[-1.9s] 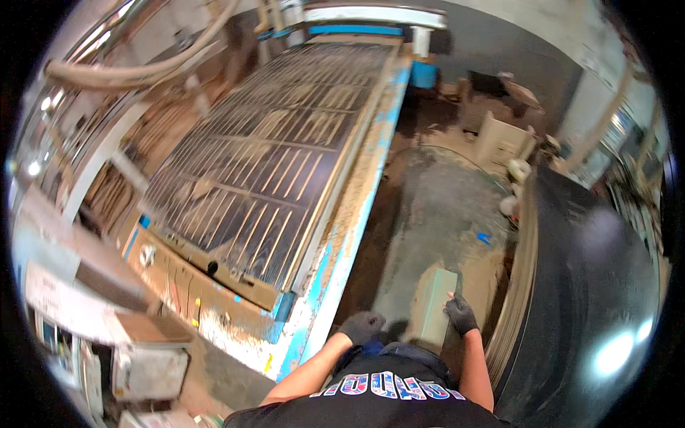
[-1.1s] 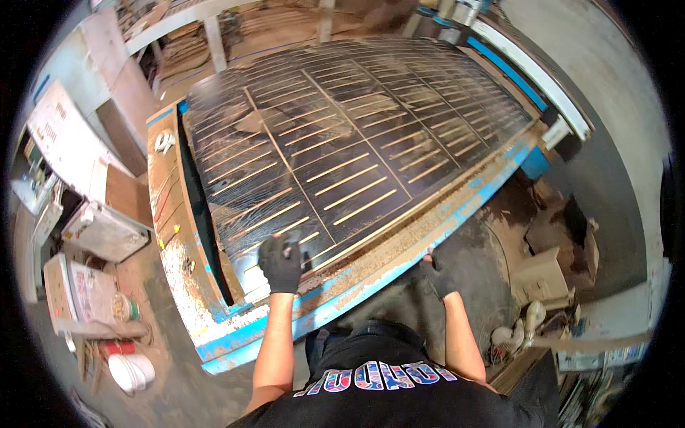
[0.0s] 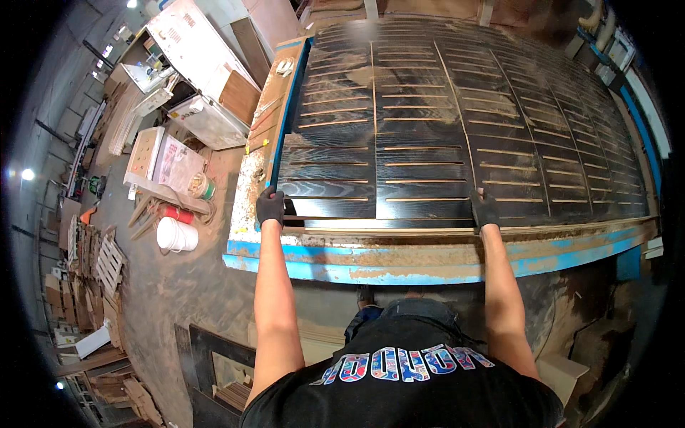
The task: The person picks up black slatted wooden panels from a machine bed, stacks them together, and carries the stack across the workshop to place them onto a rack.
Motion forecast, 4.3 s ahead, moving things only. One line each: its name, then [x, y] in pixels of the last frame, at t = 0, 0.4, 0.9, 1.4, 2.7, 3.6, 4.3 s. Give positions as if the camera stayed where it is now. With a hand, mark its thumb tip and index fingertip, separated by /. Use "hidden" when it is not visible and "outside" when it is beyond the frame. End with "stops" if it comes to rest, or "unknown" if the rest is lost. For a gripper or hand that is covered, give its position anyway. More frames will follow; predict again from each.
black slatted wooden panel: [329, 184] [327, 159] [306, 147] [309, 179] hidden hidden hidden
black slatted wooden panel: [424, 182] [428, 162] [467, 152] [466, 169] [321, 205] [298, 204] [298, 204]
left hand: [281, 190]/[276, 188] [288, 153]/[290, 154] [260, 166]/[266, 164] [264, 204]/[269, 202] [301, 258]/[287, 242] [376, 259]/[368, 248] [459, 220]/[447, 209]
right hand: [470, 190]/[475, 188] [472, 163]/[473, 165] [511, 191]/[513, 185] [503, 208]/[503, 201] [376, 202]/[385, 201] [517, 291]/[517, 283] [556, 271]/[555, 264]

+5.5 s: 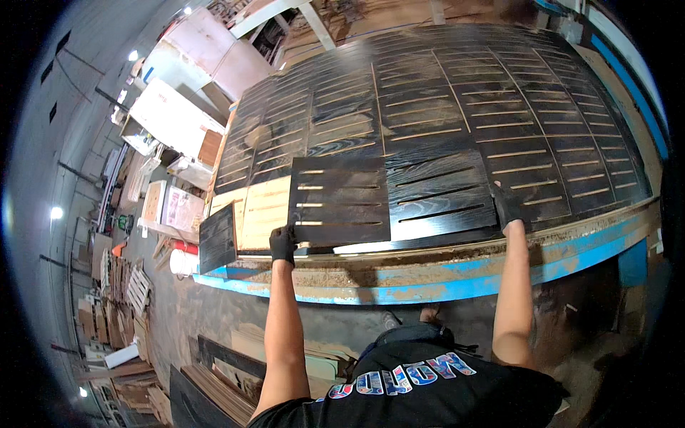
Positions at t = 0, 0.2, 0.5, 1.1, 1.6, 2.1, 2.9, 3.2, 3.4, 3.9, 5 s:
black slatted wooden panel: [340, 200] [336, 191] [307, 187] [225, 233] [221, 238] [199, 253] hidden hidden hidden hidden hidden
black slatted wooden panel: [441, 194] [442, 180] [454, 156] [417, 172] [263, 217] [224, 237] [216, 240] stops
left hand: [285, 223]/[289, 230] [288, 209]/[293, 211] [263, 220]/[267, 216] [210, 257]/[215, 255] [207, 255]/[213, 258] [218, 285]/[216, 283] [348, 316]/[351, 312] [425, 341]/[431, 335] [457, 315]/[461, 307] [486, 204]/[473, 199] [447, 205]/[444, 209]
right hand: [490, 181]/[490, 179] [489, 175]/[488, 172] [511, 166]/[511, 157] [499, 195]/[501, 183] [306, 204]/[312, 198] [249, 224]/[246, 224] [468, 344]/[470, 334] [503, 390]/[507, 383] [521, 389]/[525, 381] [579, 341]/[580, 334] [596, 187]/[599, 183]

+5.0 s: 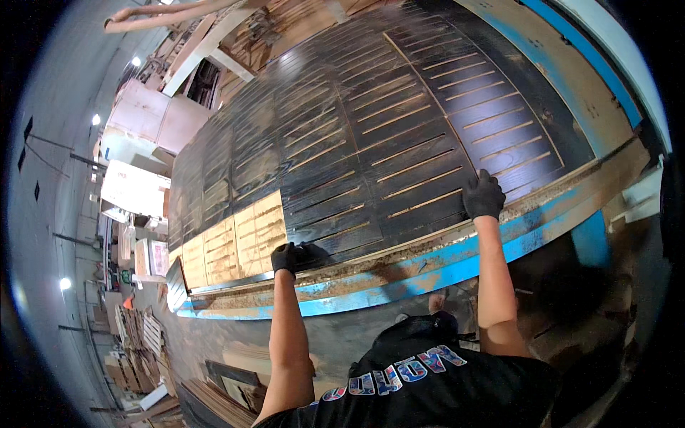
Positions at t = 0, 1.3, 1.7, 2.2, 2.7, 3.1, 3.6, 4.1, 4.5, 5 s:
black slatted wooden panel: [330, 214] [206, 309] [187, 345] hidden hidden hidden hidden hidden hidden hidden
black slatted wooden panel: [417, 182] [281, 249] [224, 304] [200, 319] [186, 294] [183, 283] [169, 290] [176, 284] stops
left hand: [292, 241]/[296, 243] [226, 307]/[230, 304] [215, 340]/[219, 335] [198, 347]/[201, 342] [180, 312]/[185, 309] [179, 297]/[184, 300] [180, 292]/[184, 290] [234, 286]/[239, 273] [375, 251]/[384, 241] [471, 187]/[472, 176]
right hand: [471, 181]/[482, 173] [346, 247]/[351, 236] [239, 287]/[238, 278] [209, 297]/[214, 292] [201, 285]/[204, 278] [196, 280]/[200, 274] [220, 309]/[225, 301] [302, 363]/[311, 354] [389, 374]/[399, 366] [489, 357]/[497, 348]

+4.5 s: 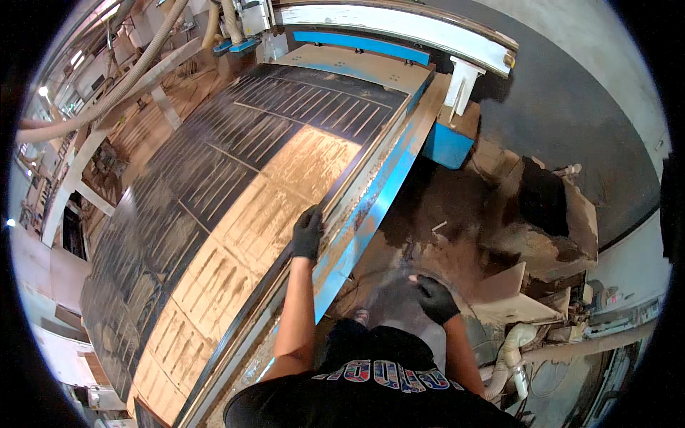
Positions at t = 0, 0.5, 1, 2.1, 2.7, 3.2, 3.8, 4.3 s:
black slatted wooden panel: [348, 116] [348, 116] [346, 121] [350, 103] [312, 126] [312, 132] [308, 175] [296, 291]
black slatted wooden panel: [294, 100] [294, 100] [294, 100] [294, 100] [294, 100] [299, 101] [313, 96] [309, 236]
left hand: [319, 211]/[319, 207] [347, 151]/[343, 148] [346, 150]/[346, 149] [341, 132]/[339, 134] [317, 183]/[310, 187] [325, 194]/[319, 199] [334, 245]/[328, 248] [330, 297]/[327, 294]
right hand: [418, 290]/[416, 279] [457, 221]/[454, 214] [454, 177]/[449, 171] [383, 110]/[377, 108] [321, 103]/[319, 105] [316, 95]/[317, 101] [346, 98]/[338, 100] [336, 195]/[328, 203]

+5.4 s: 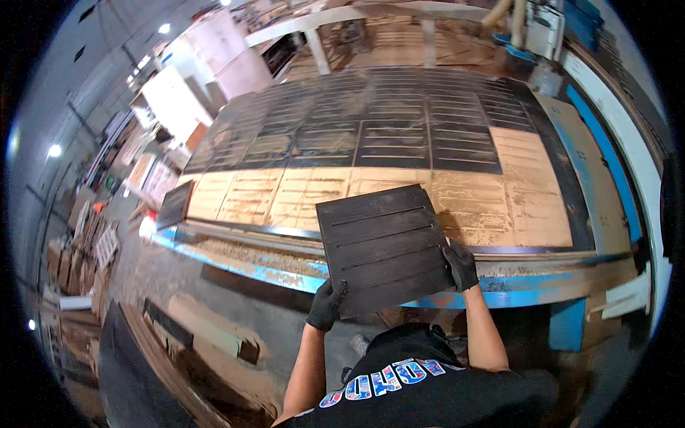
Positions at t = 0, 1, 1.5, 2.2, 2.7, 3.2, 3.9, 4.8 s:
black slatted wooden panel: [380, 254] [379, 243] [361, 242] [296, 270] hidden hidden hidden hidden
black slatted wooden panel: [382, 250] [383, 239] [364, 237] [292, 271] hidden hidden hidden hidden
black slatted wooden panel: [464, 150] [461, 149] [457, 143] [377, 197] [269, 277] [239, 260] [227, 236] [219, 250]
black slatted wooden panel: [393, 146] [393, 146] [393, 146] [393, 146] [393, 146] [393, 146] [397, 138] [356, 88]
left hand: [342, 283]/[347, 279] [350, 278]/[346, 271] [338, 280]/[335, 275] [284, 304]/[285, 299] [249, 315]/[252, 313] [233, 294]/[232, 292] [222, 270]/[222, 269] [209, 285]/[207, 283]
right hand: [445, 248]/[441, 239] [488, 171]/[497, 166] [496, 149]/[493, 153] [448, 209]/[442, 204] [332, 263]/[333, 257] [428, 171]/[436, 167] [445, 189]/[458, 190] [402, 94]/[409, 86]

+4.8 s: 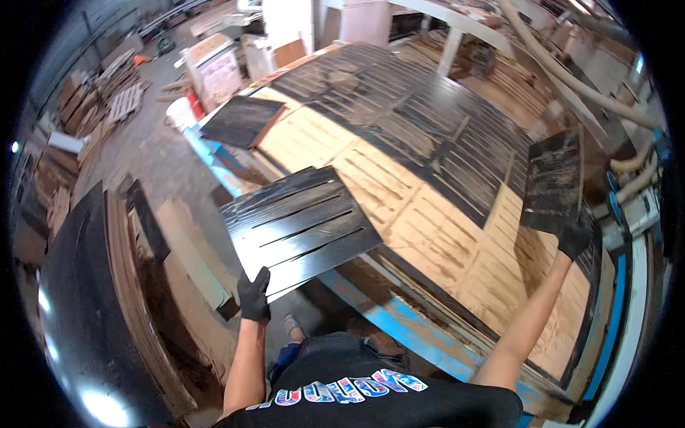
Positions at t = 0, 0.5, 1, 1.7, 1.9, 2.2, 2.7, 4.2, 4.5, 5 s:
black slatted wooden panel: [301, 232] [226, 220] hidden hidden hidden hidden hidden hidden hidden hidden
black slatted wooden panel: [553, 182] [327, 193] [234, 182] [243, 125] [248, 129] [255, 137] [241, 120] stops
black slatted wooden panel: [407, 139] [407, 139] [407, 139] [407, 139] [407, 139] [407, 139] [407, 139] [414, 140] [415, 123] [378, 132]
black slatted wooden panel: [467, 184] [467, 184] [467, 184] [467, 184] [467, 184] [467, 184] [467, 184] [473, 193] [483, 188] [484, 211]
left hand: [264, 270]/[260, 262] [213, 249]/[214, 242] [200, 209]/[202, 206] [212, 130]/[217, 136] [216, 128]/[217, 137] [214, 129]/[211, 136] [267, 126]/[268, 127] [376, 121]/[374, 129] [374, 101]/[373, 110] [340, 106]/[337, 122]
right hand: [568, 211]/[574, 207] [401, 202]/[395, 200] [303, 188]/[307, 187] [275, 144]/[285, 144] [272, 148]/[283, 147] [289, 157]/[303, 154] [416, 229]/[429, 234] [492, 216]/[492, 217] [511, 212]/[507, 212] [521, 246]/[519, 244]

